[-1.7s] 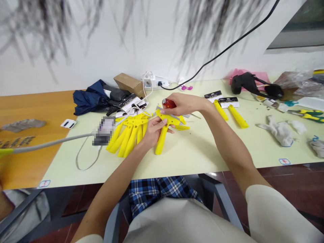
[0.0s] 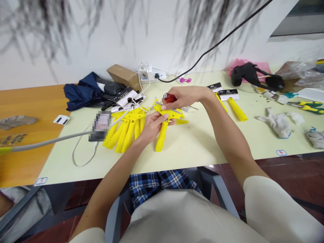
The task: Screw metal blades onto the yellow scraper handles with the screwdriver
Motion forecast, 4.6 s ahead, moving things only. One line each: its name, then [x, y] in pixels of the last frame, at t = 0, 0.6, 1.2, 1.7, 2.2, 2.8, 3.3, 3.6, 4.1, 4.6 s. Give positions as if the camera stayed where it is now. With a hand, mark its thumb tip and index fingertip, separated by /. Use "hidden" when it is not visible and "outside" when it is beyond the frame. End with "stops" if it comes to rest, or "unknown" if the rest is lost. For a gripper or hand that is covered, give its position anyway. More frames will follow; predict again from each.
yellow scraper with metal blade: [164, 126] [166, 128] [164, 126] [161, 124] [138, 106] [141, 110] [141, 111] [145, 113] [157, 125] [159, 126]
red-handled screwdriver: [173, 99] [176, 101] [175, 99] [171, 97] [167, 113] [162, 117] [161, 116] [169, 95] [159, 103] [164, 98]
left hand: [171, 114]/[169, 117] [173, 117]/[170, 118] [170, 115]/[168, 116] [169, 113]/[166, 114] [133, 89]/[133, 95] [139, 95]/[138, 98] [139, 95]/[138, 99] [145, 99]/[145, 101] [162, 109]/[162, 109] [164, 111]/[163, 113]
right hand: [162, 110]/[175, 105] [167, 114]/[179, 106] [162, 109]/[177, 106] [158, 106]/[172, 104] [170, 121]/[168, 118] [162, 124]/[161, 123] [162, 117]/[163, 119] [163, 99]/[165, 101] [158, 106]/[155, 108] [157, 108]/[157, 107]

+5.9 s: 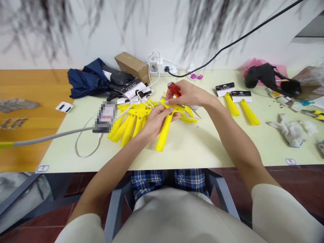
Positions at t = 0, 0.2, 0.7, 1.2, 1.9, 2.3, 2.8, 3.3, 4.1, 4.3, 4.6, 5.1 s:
yellow scraper with metal blade: [168, 122] [168, 122] [168, 122] [168, 122] [168, 120] [167, 120] [167, 119] [168, 120] [167, 116] [169, 114] [183, 96] [196, 89]
red-handled screwdriver: [178, 92] [177, 93] [177, 97] [178, 94] [186, 94] [187, 95] [186, 95] [187, 95] [189, 88] [194, 84] [212, 71] [204, 81]
left hand: [175, 107]/[174, 110] [175, 108]/[174, 111] [177, 108]/[175, 110] [177, 109]/[175, 111] [175, 107]/[173, 110] [174, 106]/[171, 110] [174, 106]/[170, 112] [176, 106]/[172, 110] [180, 105]/[173, 99] [184, 102]/[172, 93] [193, 106]/[187, 76] [189, 102]/[196, 88]
right hand: [168, 102]/[169, 100] [169, 104]/[169, 101] [170, 104]/[175, 102] [170, 101]/[175, 99] [177, 109]/[180, 103] [178, 108]/[180, 104] [179, 109]/[179, 107] [179, 109]/[181, 105] [177, 101]/[182, 98] [181, 98]/[184, 96] [193, 87]/[199, 83] unknown

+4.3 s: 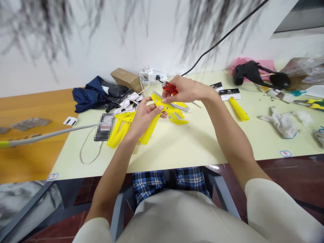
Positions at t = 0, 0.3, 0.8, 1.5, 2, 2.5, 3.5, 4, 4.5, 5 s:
yellow scraper with metal blade: [156, 118] [163, 101] [174, 94] [172, 123] [170, 125] [167, 127] [167, 127] [166, 127] [151, 114] [150, 115]
red-handled screwdriver: [174, 90] [184, 78] [181, 86] [179, 94] [177, 98] [174, 99] [175, 99] [174, 98] [180, 74] [169, 85]
left hand: [166, 106]/[158, 99] [173, 108]/[163, 84] [171, 105]/[174, 93] [178, 115]/[171, 112] [176, 117]/[169, 116] [171, 120]/[165, 116] [170, 121]/[167, 115] [169, 120]/[167, 117] [152, 106]/[145, 107] [149, 105]/[143, 108]
right hand: [165, 103]/[168, 100] [171, 92]/[176, 88] unknown

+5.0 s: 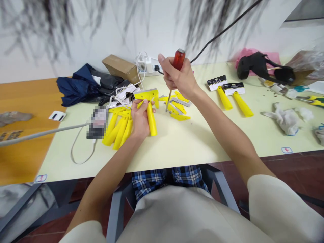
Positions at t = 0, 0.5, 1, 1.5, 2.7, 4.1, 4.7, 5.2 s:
yellow scraper with metal blade: [150, 110] [151, 110] [151, 110] [160, 115] [163, 118] stops
red-handled screwdriver: [175, 76] [172, 77] [173, 75] [198, 51] [192, 58] [193, 56] [200, 53] [198, 57]
left hand: [149, 99]/[142, 102] [151, 100]/[143, 103] [152, 100]/[144, 103] [163, 107]/[156, 106] [167, 109]/[159, 108] [164, 103]/[162, 108] stops
right hand: [153, 50]/[173, 74] [147, 58]/[168, 78] [146, 54]/[171, 75] outside/[193, 47] outside/[185, 51] [176, 5]/[194, 51] outside/[200, 47] outside/[199, 47]

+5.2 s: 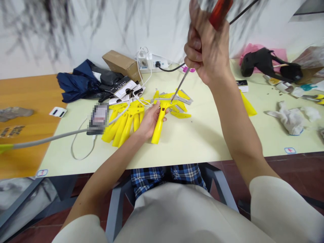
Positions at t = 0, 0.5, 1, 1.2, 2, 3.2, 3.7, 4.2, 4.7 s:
red-handled screwdriver: [200, 49] [198, 51] [197, 52] [195, 52] [196, 52] [171, 68] [173, 67] [168, 68] [168, 67]
left hand: [162, 99]/[161, 105] [162, 100]/[162, 104] [163, 99]/[162, 104] [163, 99]/[162, 105] [162, 98]/[160, 105] [160, 101]/[156, 108] stops
right hand: outside/[201, 39] outside/[197, 40] outside/[197, 43] outside/[194, 41] outside/[195, 33] [163, 75]/[163, 48] [169, 82]/[162, 50] [164, 76]/[167, 57] [164, 78]/[169, 57]

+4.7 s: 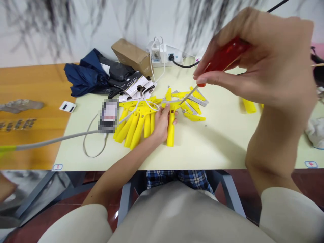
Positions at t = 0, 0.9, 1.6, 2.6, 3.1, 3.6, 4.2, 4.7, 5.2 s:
yellow scraper with metal blade: [172, 119] [174, 122] [174, 122] [173, 121] [175, 122] [175, 121] [177, 123] stops
red-handled screwdriver: [205, 78] [212, 80] [217, 84] [215, 88] [224, 78] [221, 73] [219, 69] [223, 66] [225, 67]
left hand: [171, 101]/[168, 108] [178, 104]/[171, 110] [178, 104]/[171, 110] [175, 103]/[171, 110] [178, 103]/[174, 109] [176, 102]/[177, 108] [180, 104]/[177, 110] [182, 106]/[177, 111] [183, 107]/[180, 111]
right hand: [197, 89]/[209, 65] [199, 87]/[209, 71] [208, 98]/[215, 63] [210, 100]/[216, 75] [206, 83]/[235, 48] [204, 65]/[238, 51] [209, 55]/[229, 41] [216, 47]/[237, 35] [214, 52]/[248, 41]

